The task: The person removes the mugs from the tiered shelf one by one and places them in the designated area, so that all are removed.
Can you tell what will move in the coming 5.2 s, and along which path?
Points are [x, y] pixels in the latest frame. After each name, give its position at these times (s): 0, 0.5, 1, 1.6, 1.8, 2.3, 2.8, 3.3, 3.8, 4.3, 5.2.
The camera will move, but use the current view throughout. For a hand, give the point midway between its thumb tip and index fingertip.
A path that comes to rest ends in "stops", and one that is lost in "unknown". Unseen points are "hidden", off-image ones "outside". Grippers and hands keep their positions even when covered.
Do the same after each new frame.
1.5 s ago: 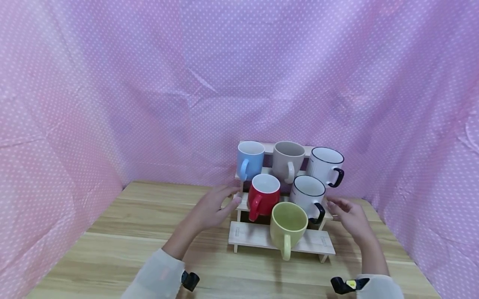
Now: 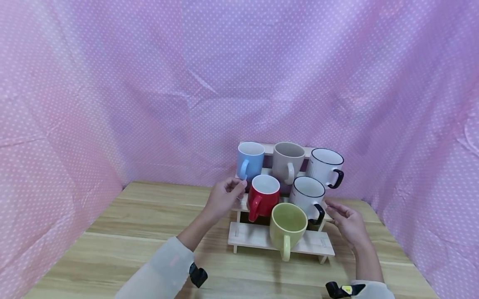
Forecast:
light blue mug: [251, 160] [251, 160] [251, 160] [250, 160] [250, 160] [242, 158] [216, 156] [190, 162] [173, 172] [166, 181] [163, 183]
left hand: [244, 187] [239, 179] [244, 170] [244, 169] [244, 169] [232, 168] [204, 166] [177, 173] [160, 183] [153, 190] [148, 194]

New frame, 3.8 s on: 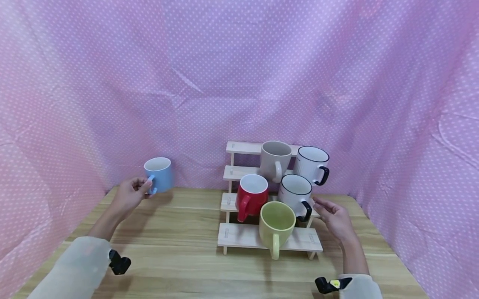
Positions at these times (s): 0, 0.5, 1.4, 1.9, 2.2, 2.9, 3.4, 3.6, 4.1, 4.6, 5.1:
light blue mug: [159, 174] [151, 183] [147, 186] stops
left hand: [146, 185] [139, 193] [134, 198] [133, 196] [132, 185] [157, 163] [184, 159] [194, 160] [225, 162] [247, 166] [264, 172]

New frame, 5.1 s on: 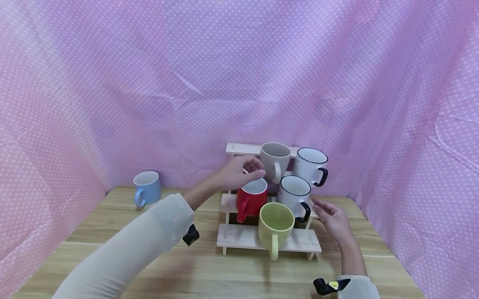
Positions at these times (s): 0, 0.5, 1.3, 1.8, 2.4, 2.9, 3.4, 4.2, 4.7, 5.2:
gray mug: [275, 162] [275, 162] [275, 162] [275, 160] [274, 160] [275, 159] [269, 149] [233, 136] [207, 134] [187, 146]
left hand: [262, 173] [274, 179] [280, 177] [280, 175] [276, 172] [273, 172] [265, 163] [228, 150] [201, 146] [181, 158]

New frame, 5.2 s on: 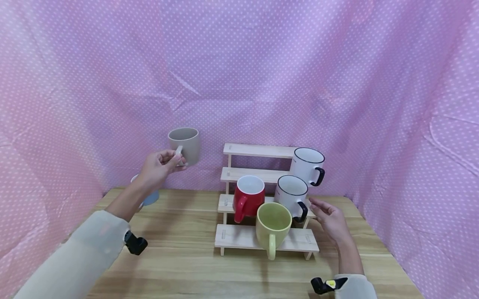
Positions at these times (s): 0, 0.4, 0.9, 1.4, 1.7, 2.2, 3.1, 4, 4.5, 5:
gray mug: [185, 146] [178, 159] [176, 176] [175, 184] [172, 186] stops
left hand: [179, 158] [171, 170] [170, 186] [167, 196] [164, 199] [160, 200] [160, 200] [158, 179] [193, 169] [226, 169]

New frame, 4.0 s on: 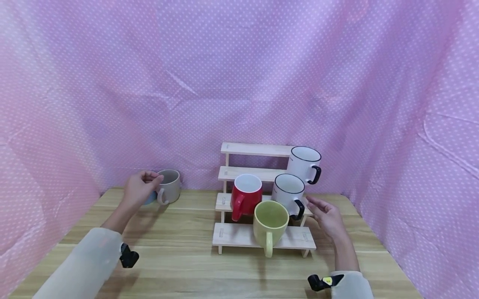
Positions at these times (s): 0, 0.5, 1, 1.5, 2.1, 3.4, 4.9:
left hand: [155, 178] [190, 169] [223, 168] [250, 166] [279, 167] [316, 178] [321, 176]

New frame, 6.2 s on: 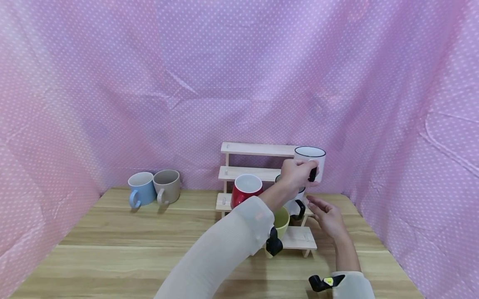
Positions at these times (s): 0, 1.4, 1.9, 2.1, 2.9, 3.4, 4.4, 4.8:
white mug with black rim and handle: [310, 164] [295, 147] [274, 144] [264, 145] [221, 148] [199, 150] [193, 172] [195, 182]
left hand: [319, 165] [296, 152] [269, 151] [258, 151] [210, 155] [189, 156] [187, 176] [190, 186]

